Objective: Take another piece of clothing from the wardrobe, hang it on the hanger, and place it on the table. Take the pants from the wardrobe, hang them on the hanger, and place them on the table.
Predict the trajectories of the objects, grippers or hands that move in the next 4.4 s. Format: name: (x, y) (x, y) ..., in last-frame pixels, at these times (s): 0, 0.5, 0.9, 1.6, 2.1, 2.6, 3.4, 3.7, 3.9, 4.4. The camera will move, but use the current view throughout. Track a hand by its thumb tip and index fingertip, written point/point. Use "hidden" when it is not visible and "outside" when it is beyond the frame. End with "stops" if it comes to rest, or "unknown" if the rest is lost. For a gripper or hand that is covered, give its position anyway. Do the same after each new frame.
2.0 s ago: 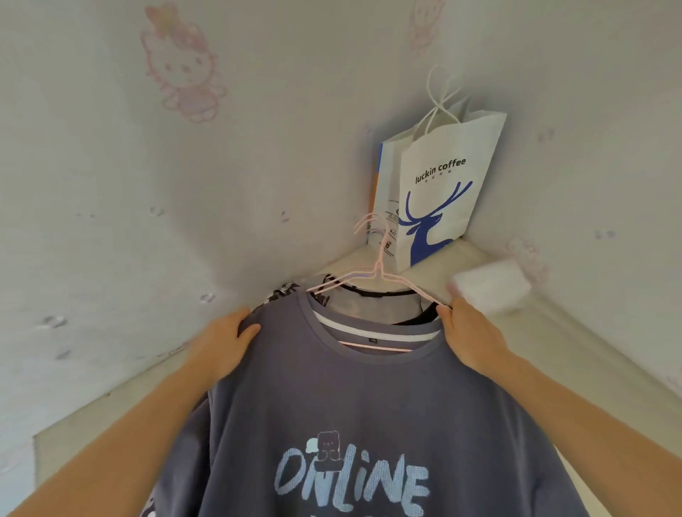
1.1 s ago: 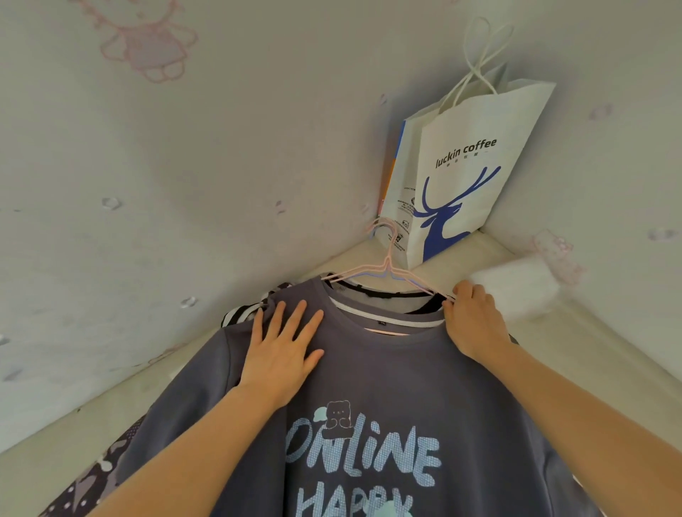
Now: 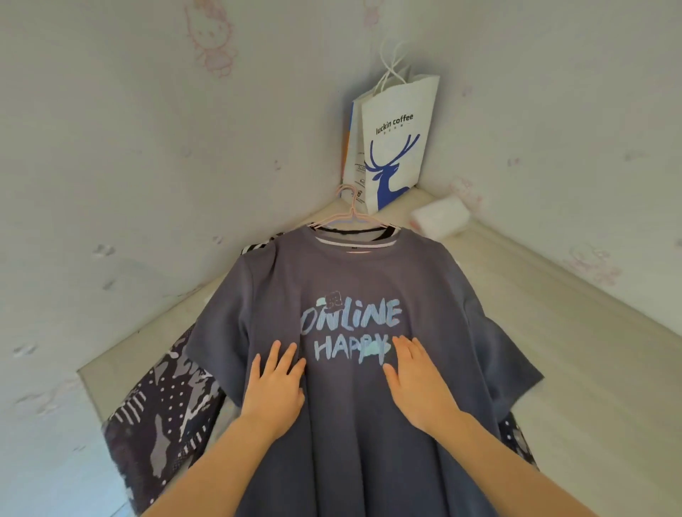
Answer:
left hand: (301, 382)/(303, 350) outside/(296, 490) outside unknown
right hand: (386, 362)/(396, 334) outside outside unknown

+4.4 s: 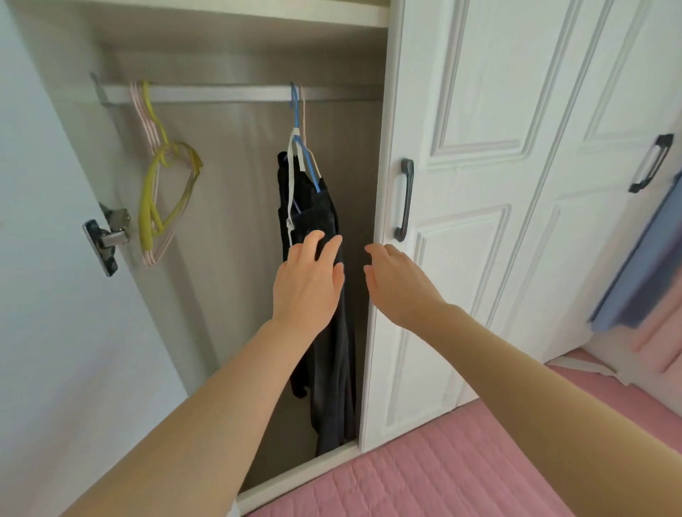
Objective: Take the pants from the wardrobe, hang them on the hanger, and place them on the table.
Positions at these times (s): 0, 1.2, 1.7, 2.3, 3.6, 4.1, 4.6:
black pants on hangers: (325, 336) (303, 284) (305, 274) (298, 337) hidden hidden hidden
left hand: (339, 265)/(334, 237) (295, 164)/(296, 173) (274, 141)/(281, 157) (237, 167)/(259, 186) unknown
right hand: (364, 265)/(366, 254) (313, 188)/(311, 181) (319, 160)/(315, 161) (312, 205)/(301, 202) unknown

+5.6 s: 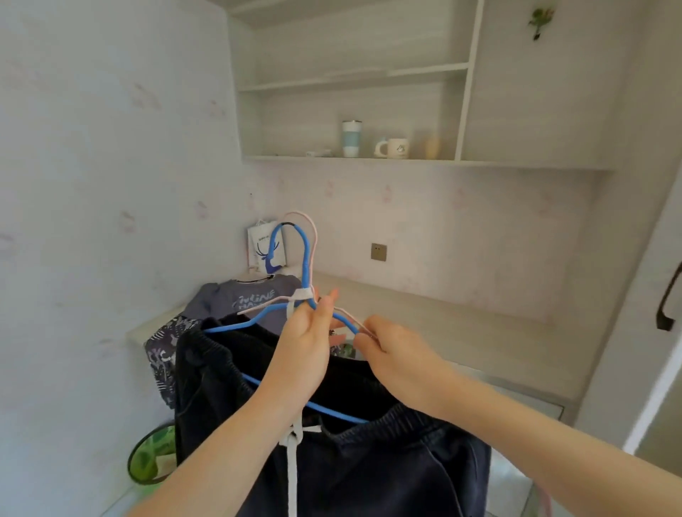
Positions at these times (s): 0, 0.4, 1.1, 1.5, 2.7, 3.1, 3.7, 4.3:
black pants on hangers: (346, 474) (286, 415) (287, 321) (271, 279) (263, 292) (264, 307) (265, 313) (265, 328)
left hand: (330, 290)/(337, 281) (284, 294)/(287, 279) (214, 258)/(212, 252) (212, 219)/(204, 214) (212, 251)/(217, 258) (214, 263)/(215, 267) (213, 269)/(215, 273) (210, 280)/(210, 283)
right hand: (353, 329)/(361, 349) (297, 295)/(309, 316) (286, 230)/(299, 242) (276, 198)/(285, 213) (269, 230)/(274, 235) (267, 249)/(269, 252) (265, 255)/(266, 258) (265, 270)/(265, 269)

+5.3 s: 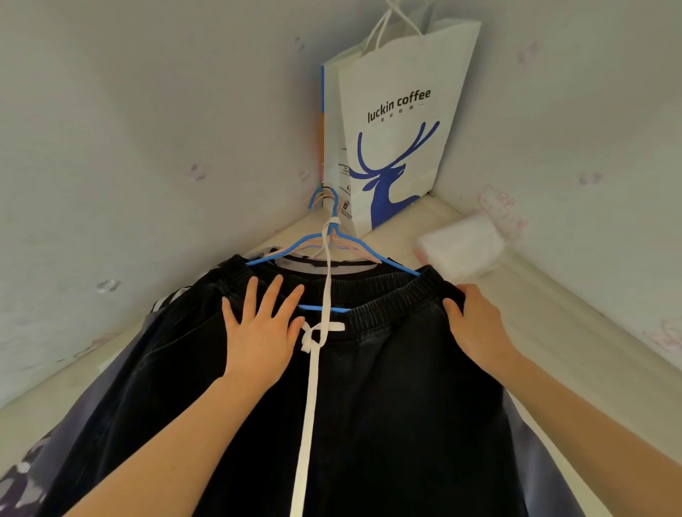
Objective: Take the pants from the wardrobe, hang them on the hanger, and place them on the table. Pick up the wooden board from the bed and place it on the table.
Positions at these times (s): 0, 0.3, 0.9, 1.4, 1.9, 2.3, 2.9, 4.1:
black pants on hangers: (336, 442) (337, 432) (299, 492) (299, 492) (299, 492) (299, 492) (299, 492) hidden
left hand: (298, 318)/(296, 283) (300, 305)/(300, 273) (297, 363)/(293, 316) outside outside unknown
right hand: (450, 297)/(456, 287) (455, 269)/(451, 270) (436, 354)/(454, 315) outside outside unknown

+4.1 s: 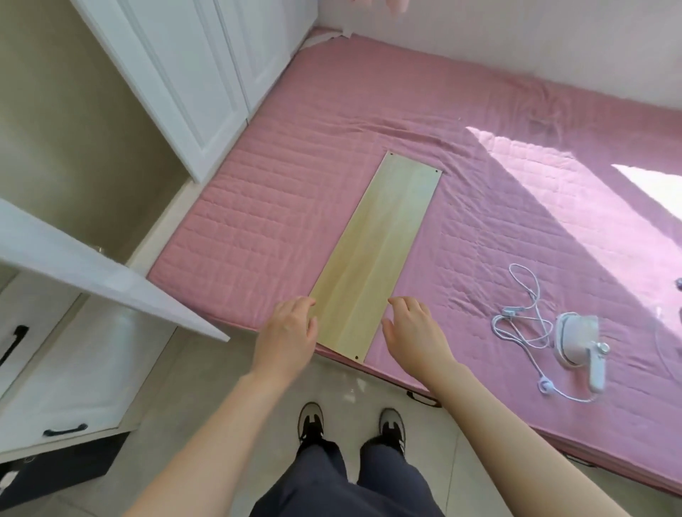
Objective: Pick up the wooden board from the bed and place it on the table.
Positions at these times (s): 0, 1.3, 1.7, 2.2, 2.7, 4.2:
wooden board: (375, 250) (377, 248) (374, 251) (361, 284) (363, 284) (358, 304)
left hand: (312, 314)/(313, 297) (323, 288)/(310, 277) (328, 292)/(313, 274) (311, 321)/(298, 313) (326, 293)/(312, 280) (346, 315)/(339, 307)
right hand: (388, 316)/(392, 300) (388, 270)/(390, 274) (381, 271)/(388, 273) (376, 306)/(385, 317) (384, 281)/(390, 284) (361, 280)/(354, 277)

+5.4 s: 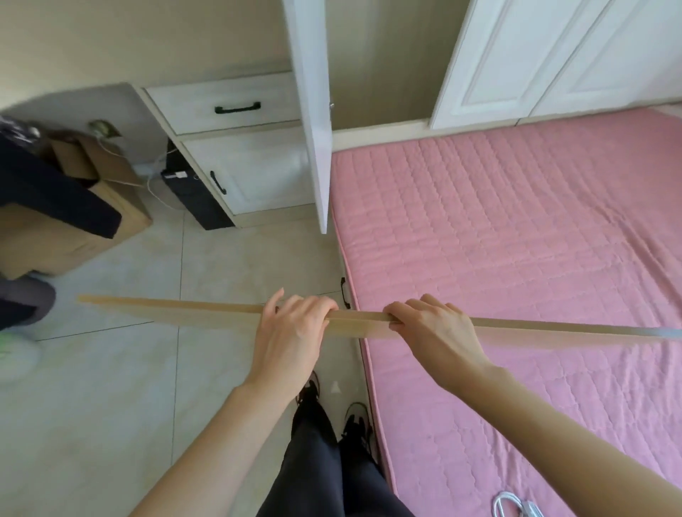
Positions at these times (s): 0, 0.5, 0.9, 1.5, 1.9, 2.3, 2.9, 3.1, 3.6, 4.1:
wooden board: (362, 324) (205, 331) (21, 309) outside outside outside outside outside outside outside
left hand: (324, 323)/(333, 313) (153, 337)/(165, 321) outside outside outside outside outside outside outside (43, 12)/outside
right hand: (401, 320)/(389, 316) (234, 316)/(240, 318) (53, 286)/(57, 286) outside outside outside outside outside outside outside

